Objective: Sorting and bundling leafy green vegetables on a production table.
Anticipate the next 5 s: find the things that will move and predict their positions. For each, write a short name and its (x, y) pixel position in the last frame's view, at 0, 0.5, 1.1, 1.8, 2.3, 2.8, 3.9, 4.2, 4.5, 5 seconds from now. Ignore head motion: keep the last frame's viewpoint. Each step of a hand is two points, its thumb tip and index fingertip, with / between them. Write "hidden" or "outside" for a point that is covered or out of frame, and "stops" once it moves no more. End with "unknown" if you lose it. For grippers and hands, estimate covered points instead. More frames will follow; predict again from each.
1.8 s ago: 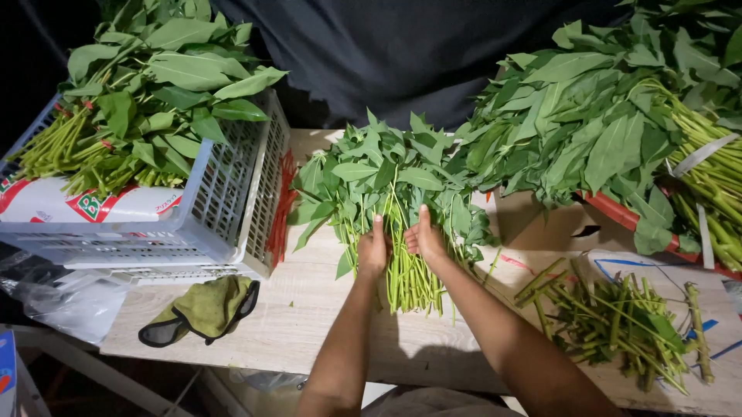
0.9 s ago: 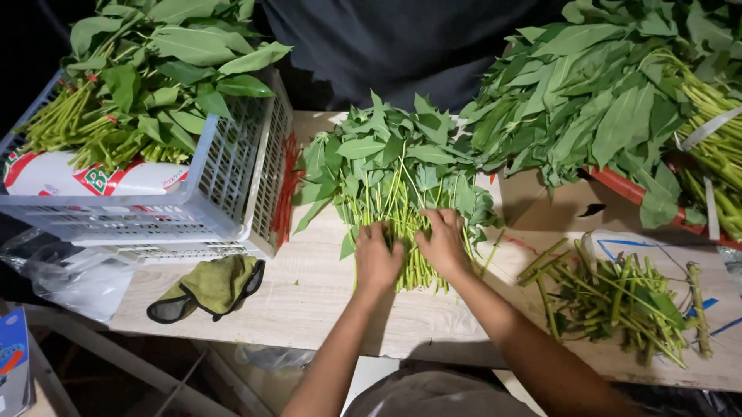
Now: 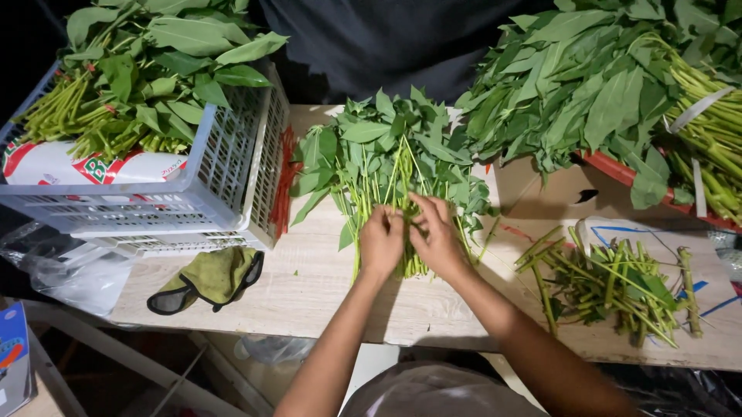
thick green leafy stalk: (405, 191) (422, 174) (472, 141) (425, 180) (422, 205) (399, 197) (427, 185) (421, 183) (412, 185) (413, 183)
left hand: (402, 216)/(403, 219) (396, 201)/(401, 200) (396, 241)/(389, 224) (412, 186)/(421, 183) (418, 204)/(410, 193) (414, 205)/(394, 216) (431, 209)/(426, 210) (405, 182)/(403, 175) (405, 189)/(403, 184) (408, 190)/(402, 196)
right hand: (411, 227)/(409, 195) (423, 186)/(415, 179) (481, 142)/(470, 136) (448, 208)/(424, 164) (456, 211)/(451, 208) (462, 206)/(462, 199) (418, 182)/(420, 168) (414, 183)/(417, 170) (417, 194)/(407, 176) (412, 177)/(409, 169)

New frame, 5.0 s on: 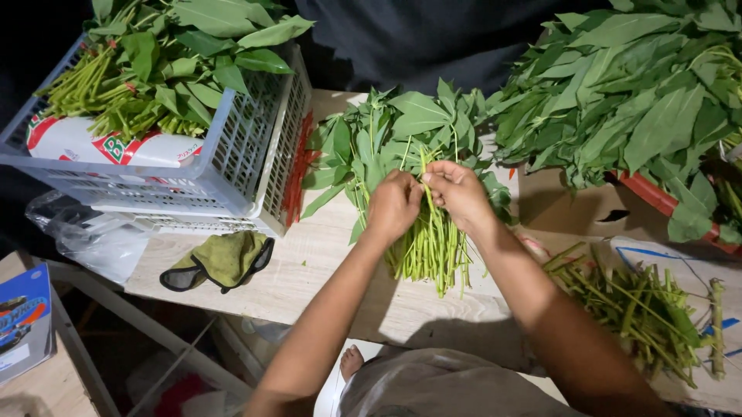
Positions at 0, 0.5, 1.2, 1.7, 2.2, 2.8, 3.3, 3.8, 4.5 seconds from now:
thick green leafy stalk: (428, 185) (431, 181) (439, 171) (454, 194) (467, 205) (603, 270) hidden hidden hidden
small bunch of green leaves: hidden hidden (405, 124) (392, 97) (387, 132) (421, 158) (417, 174) (376, 196) (384, 199)
left hand: (422, 192)/(416, 197) (417, 167)/(421, 146) (402, 129)/(416, 133) (289, 8)/(318, 18) (307, 56)/(321, 57) (372, 60)/(394, 67) (378, 84)/(395, 93) (345, 107)/(348, 118) (437, 199)/(444, 196)
right hand: (428, 179)/(426, 171) (432, 171)/(425, 168) (438, 164)/(438, 161) (450, 200)/(446, 208) (467, 208)/(466, 212) (603, 268)/(608, 270) (600, 245)/(600, 251) (439, 253)/(443, 258) (448, 181)/(451, 172)

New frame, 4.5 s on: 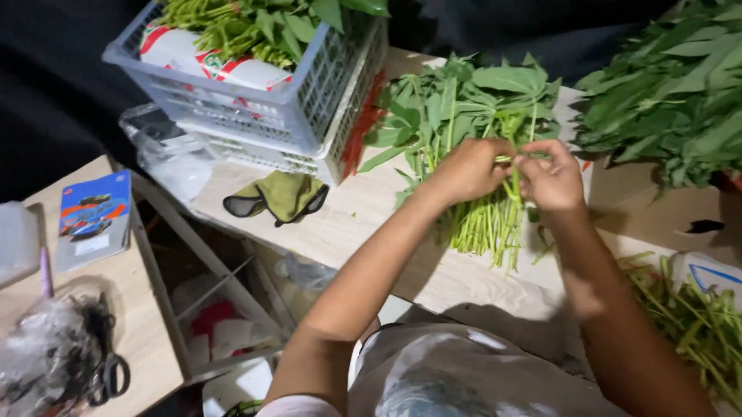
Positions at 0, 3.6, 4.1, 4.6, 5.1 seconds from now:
thick green leafy stalk: (515, 174) (536, 191) (530, 128) (520, 128) (534, 121)
small bunch of green leaves: (452, 162) outside (440, 116) (401, 156) (424, 244)
left hand: (508, 171)/(516, 171) outside (513, 143)/(516, 144) (495, 170)/(505, 169) (518, 156)/(504, 155)
right hand: (520, 158)/(525, 150) (521, 194)/(540, 179) (535, 138)/(531, 137) (519, 140)/(517, 135) (532, 135)/(524, 129)

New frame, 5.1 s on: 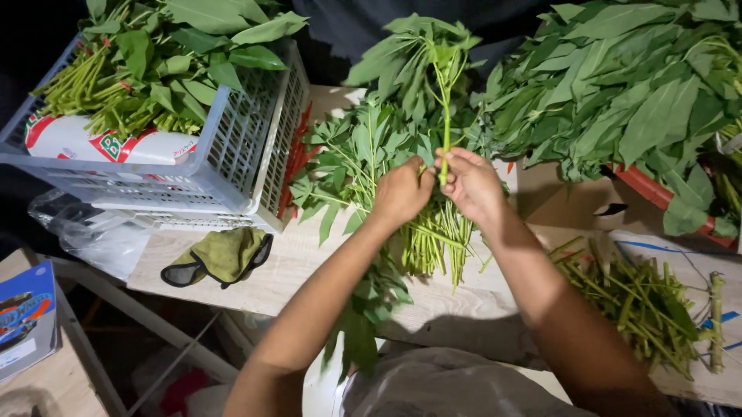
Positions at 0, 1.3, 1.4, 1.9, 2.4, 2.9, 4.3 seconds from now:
thick green leafy stalk: (446, 141) (442, 168) (441, 165) (438, 157) (435, 157) (446, 157) (464, 153)
small bunch of green leaves: (371, 278) (348, 248) (353, 246) (356, 209) (349, 208) (366, 211) (375, 189)
left hand: (439, 178)/(429, 176) (436, 189)/(433, 198) (432, 173)/(430, 183) (419, 160)/(423, 157) (426, 162)/(422, 163) (422, 133)/(422, 116) (415, 134)/(429, 108)
right hand: (448, 155)/(441, 150) (445, 184)/(447, 187) (447, 188)/(448, 191) (443, 190)/(449, 187) (437, 184)/(443, 184) (453, 181)/(443, 178) (482, 166)/(468, 168)

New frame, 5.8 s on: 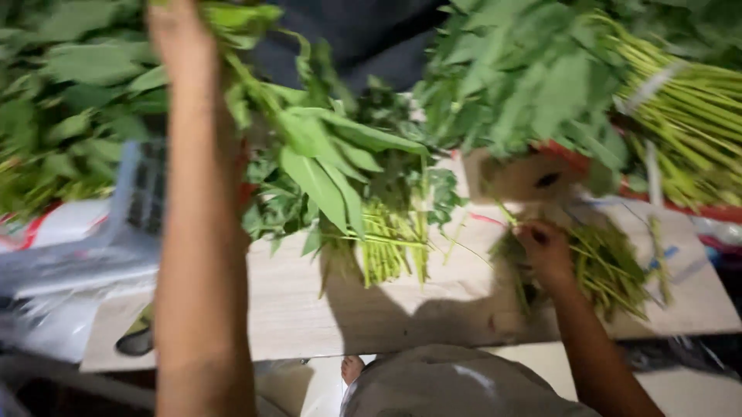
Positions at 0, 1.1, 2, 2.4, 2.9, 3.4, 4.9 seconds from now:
thick green leafy stalk: hidden hidden (342, 170) (349, 156) (360, 146) (365, 146) (410, 86)
small bunch of green leaves: (296, 122) (284, 154) (259, 265) (274, 245) (278, 244) (270, 212) (290, 192)
left hand: (186, 30)/outside outside/(226, 34) (345, 210)/(350, 198) (367, 195)/(367, 192) (365, 186)/(363, 177) (347, 149)/(339, 119) (364, 163)/(360, 153)
right hand: (519, 231)/(516, 231) (489, 231)/(489, 229) (377, 213)/(378, 206) (390, 201)/(383, 189) (381, 189)/(374, 174) (382, 171)/(371, 162) (399, 125)/(395, 112)

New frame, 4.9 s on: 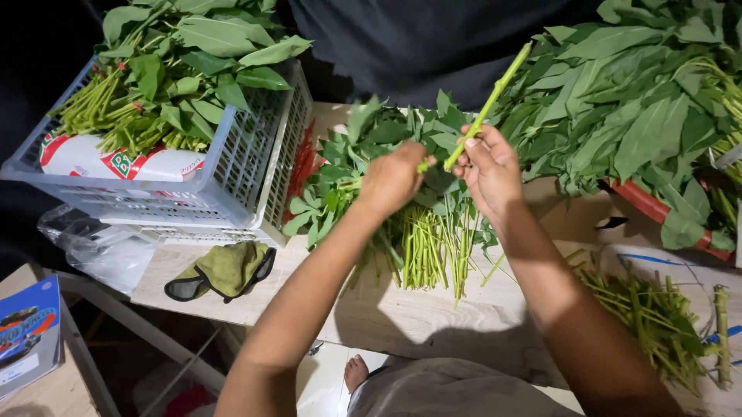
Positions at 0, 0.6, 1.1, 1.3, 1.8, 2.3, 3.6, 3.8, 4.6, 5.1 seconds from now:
pile of leafy green stems: (417, 195) (417, 195) (417, 195) (417, 195) (417, 195) (417, 195) (417, 195) (417, 195) (417, 195) (434, 193)
thick green leafy stalk: (487, 107) (510, 214) (606, 301) hidden hidden hidden hidden hidden hidden hidden
small bunch of green leaves: (348, 185) (332, 149) (376, 146) (402, 141) (411, 153) (416, 172) (410, 130) (372, 128) (417, 144) (471, 123)
left hand: (422, 172)/(420, 162) (291, 34)/(308, 55) outside (342, 13)/(360, 43) (399, 42)/(396, 84) (444, 118)/(423, 151) (410, 256)/(420, 252) (399, 199)/(367, 184) (378, 177)/(362, 183) (416, 209)/(402, 177)
right hand: (468, 141)/(466, 129) (513, 229)/(515, 245) (607, 326)/(622, 305) (615, 326)/(629, 308) (641, 357)/(614, 336) outside (424, 188)/(418, 198) (414, 212)/(404, 215) (462, 202)/(454, 219) (489, 191)/(475, 213)

